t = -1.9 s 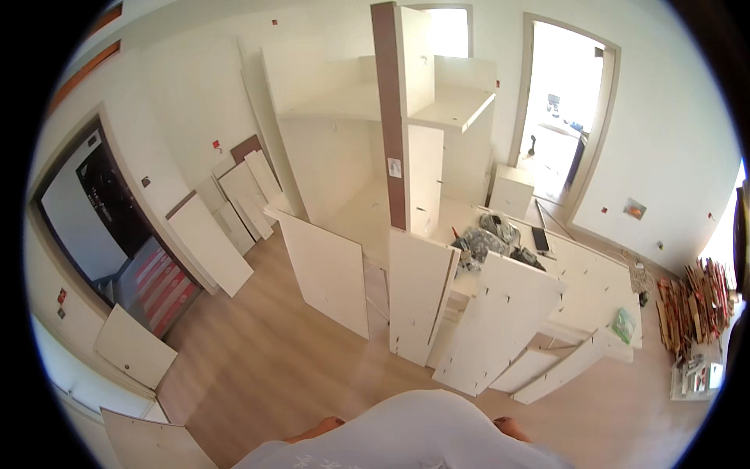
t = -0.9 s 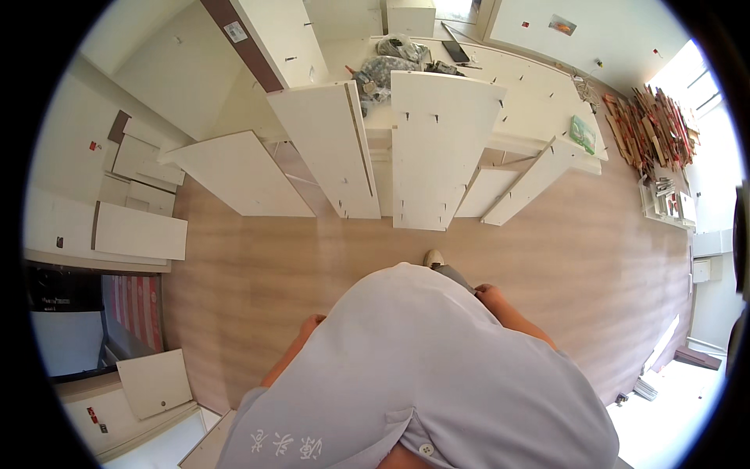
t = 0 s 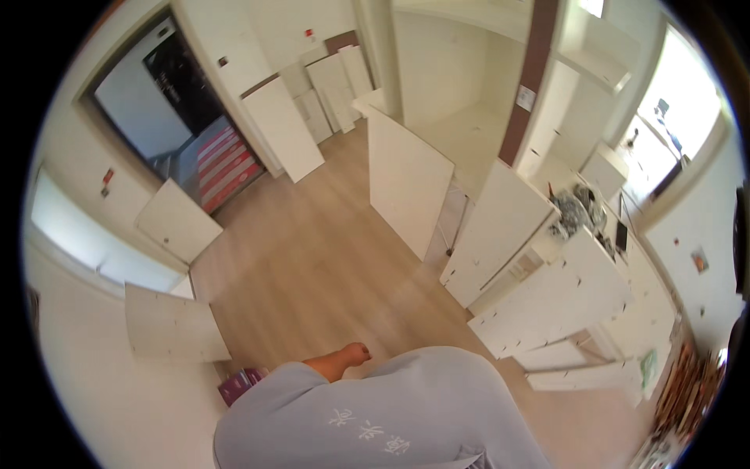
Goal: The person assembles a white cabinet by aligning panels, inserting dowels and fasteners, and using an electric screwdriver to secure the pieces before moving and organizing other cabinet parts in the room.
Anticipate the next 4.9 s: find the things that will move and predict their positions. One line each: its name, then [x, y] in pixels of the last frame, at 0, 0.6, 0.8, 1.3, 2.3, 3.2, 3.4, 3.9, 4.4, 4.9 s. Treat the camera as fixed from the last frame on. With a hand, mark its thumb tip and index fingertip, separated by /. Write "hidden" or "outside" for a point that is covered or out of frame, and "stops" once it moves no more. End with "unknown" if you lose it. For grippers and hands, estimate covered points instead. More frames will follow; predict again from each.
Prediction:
left hand: [371, 357]/[367, 354] [360, 348]/[357, 348] [348, 354]/[345, 356] [279, 285]/[281, 291] [267, 203]/[269, 206] [254, 100]/[251, 96] [256, 102]/[252, 97] [258, 104]/[254, 100] [267, 104]/[266, 106] [272, 103]/[270, 105]
right hand: [492, 407]/[490, 410] [510, 351]/[509, 350] [490, 318]/[490, 317] [390, 229]/[392, 230] [331, 145]/[331, 147] [334, 111]/[335, 114] [337, 109]/[338, 112] [347, 129]/[347, 131] [339, 120]/[339, 121] [330, 113]/[331, 115]

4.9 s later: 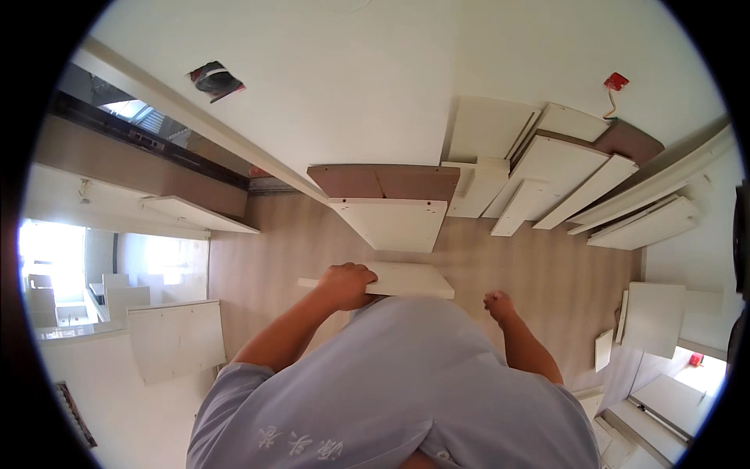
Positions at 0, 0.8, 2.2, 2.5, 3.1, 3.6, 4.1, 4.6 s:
long plain white panel: [393, 281] [396, 283] [408, 238] [397, 226] stops
white panel with cam holes: [393, 222] [393, 222] [471, 297] [437, 356] [337, 409] [298, 427] [288, 438] [291, 457]
left hand: [373, 299]/[372, 283] [374, 300]/[370, 285] [378, 235]/[370, 219] [374, 207]/[373, 190] [368, 195]/[383, 183] [340, 336]/[348, 338] [406, 407]/[406, 403] outside
right hand: [484, 299]/[484, 297] [446, 236]/[441, 210] [470, 332]/[477, 330] [418, 384]/[426, 384] [309, 418]/[314, 418] [270, 421]/[273, 420] [265, 432]/[266, 431] [271, 454]/[267, 452]

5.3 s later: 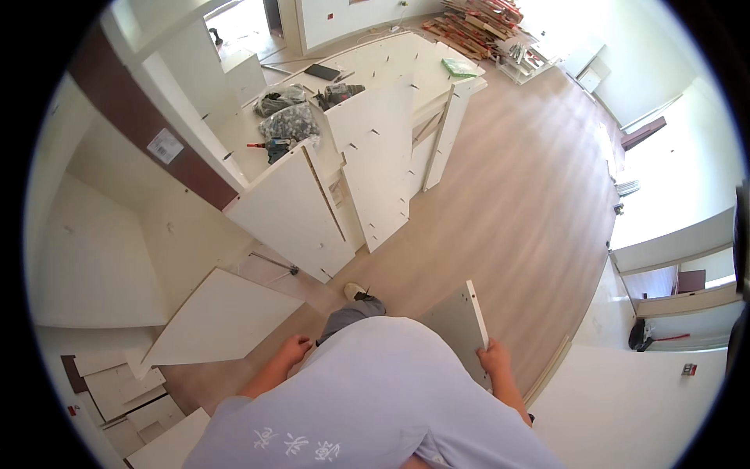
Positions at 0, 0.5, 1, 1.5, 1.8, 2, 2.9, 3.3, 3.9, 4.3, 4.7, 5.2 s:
white panel with cam holes: [457, 328] [461, 260] [447, 226] [452, 221] [452, 213] [459, 197] [446, 159] [446, 150] [444, 146] [444, 146] [444, 146] hidden
left hand: [310, 344]/[306, 340] [283, 296]/[280, 294] [332, 361]/[326, 361] [368, 324]/[362, 327] [359, 325]/[354, 325] [340, 334]/[339, 333] [428, 305]/[423, 310] [439, 305]/[431, 313] [418, 318]/[412, 322] [409, 390]/[408, 391] [426, 386]/[424, 385] [410, 407]/[411, 405]
right hand: [478, 351]/[484, 346] [490, 271]/[496, 268] [479, 224]/[484, 221] [487, 214]/[488, 208] [485, 201]/[487, 194] [488, 183]/[490, 177] [471, 130]/[466, 128] [466, 121]/[459, 113] [479, 211]/[474, 212] [432, 225]/[429, 224] [427, 229]/[423, 229] [343, 270]/[339, 270]

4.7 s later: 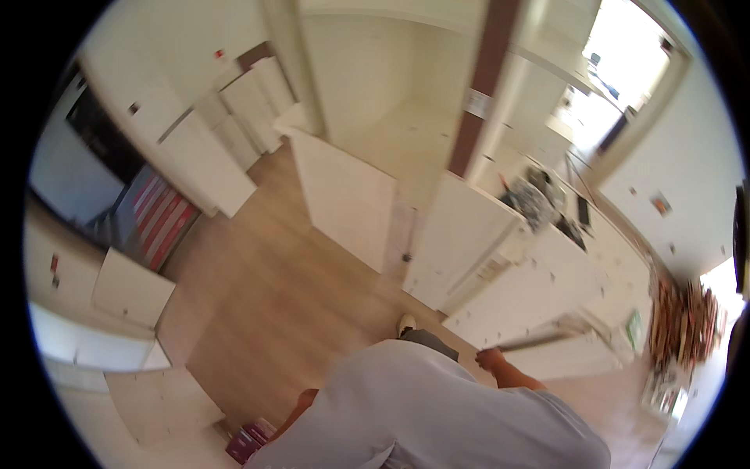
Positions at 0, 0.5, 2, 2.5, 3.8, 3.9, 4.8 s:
white panel with edge holes: hidden hidden hidden hidden [320, 9] [317, 13] [318, 25]
left hand: [322, 390]/[323, 389] [298, 377]/[300, 378] [217, 208]/[218, 211] [231, 151]/[231, 154] [309, 42]/[306, 40] [310, 42]/[309, 41] [309, 49]/[307, 49]
right hand: [478, 364]/[478, 361] [422, 298]/[421, 295] [258, 143]/[261, 144] [281, 119]/[285, 121] [349, 68]/[352, 71] [352, 64]/[354, 67] [332, 41]/[330, 39]

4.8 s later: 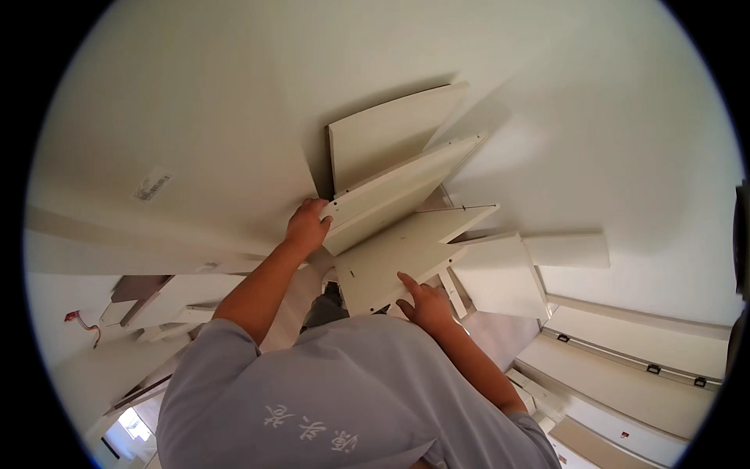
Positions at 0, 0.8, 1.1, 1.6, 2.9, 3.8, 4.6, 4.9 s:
white panel with notched corner: [396, 258] [409, 267] [402, 281] [398, 279] [400, 282] [401, 284] [396, 279] [391, 273]
white panel with edge holes: [393, 191] [408, 218] [411, 226] [387, 254] stops
large plain white panel: [387, 132] [387, 132] [387, 132] [386, 130] [424, 211] stops
white door panel with hinge hole: hidden hidden hidden hidden [370, 133] [367, 198] [390, 172] [391, 171]
left hand: [329, 220]/[324, 203] [361, 272]/[356, 260] [363, 272]/[362, 256] [365, 165]/[352, 140] [365, 183]/[356, 162] [371, 247]/[394, 218] [348, 202]/[361, 162] [342, 183]/[350, 147]

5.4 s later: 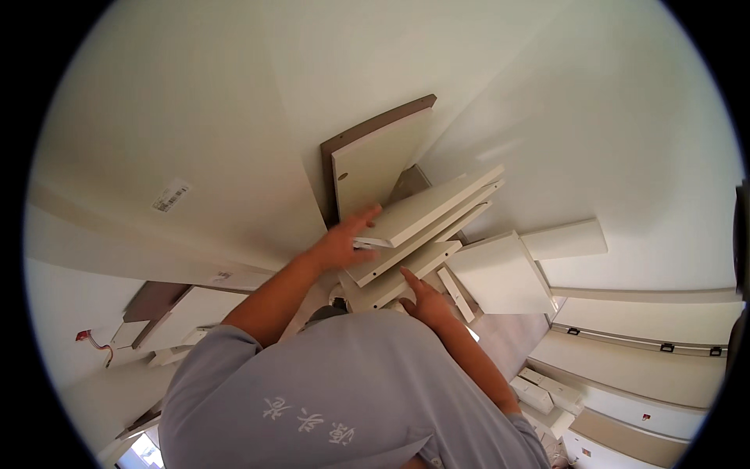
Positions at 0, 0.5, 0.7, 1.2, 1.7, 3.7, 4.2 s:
white panel with notched corner: [393, 281] [392, 275] [391, 274] [392, 274] [393, 266] [381, 231] [381, 231]
white panel with edge holes: [396, 256] [396, 256] [396, 256] [401, 229] [404, 220] hidden hidden
large plain white panel: [422, 209] [407, 172] [389, 162] [377, 160] [377, 160] hidden hidden
left hand: [373, 247]/[376, 207] [364, 203]/[360, 193] [349, 180]/[343, 173] [355, 275]/[349, 258] [364, 270]/[358, 253] [305, 388]/[303, 386] [259, 415]/[257, 410]
right hand: [404, 302]/[405, 267] [400, 297]/[400, 261] [400, 295]/[400, 259] [398, 291]/[399, 255] [395, 281]/[397, 240] [431, 324]/[430, 316] [339, 312]/[337, 300]

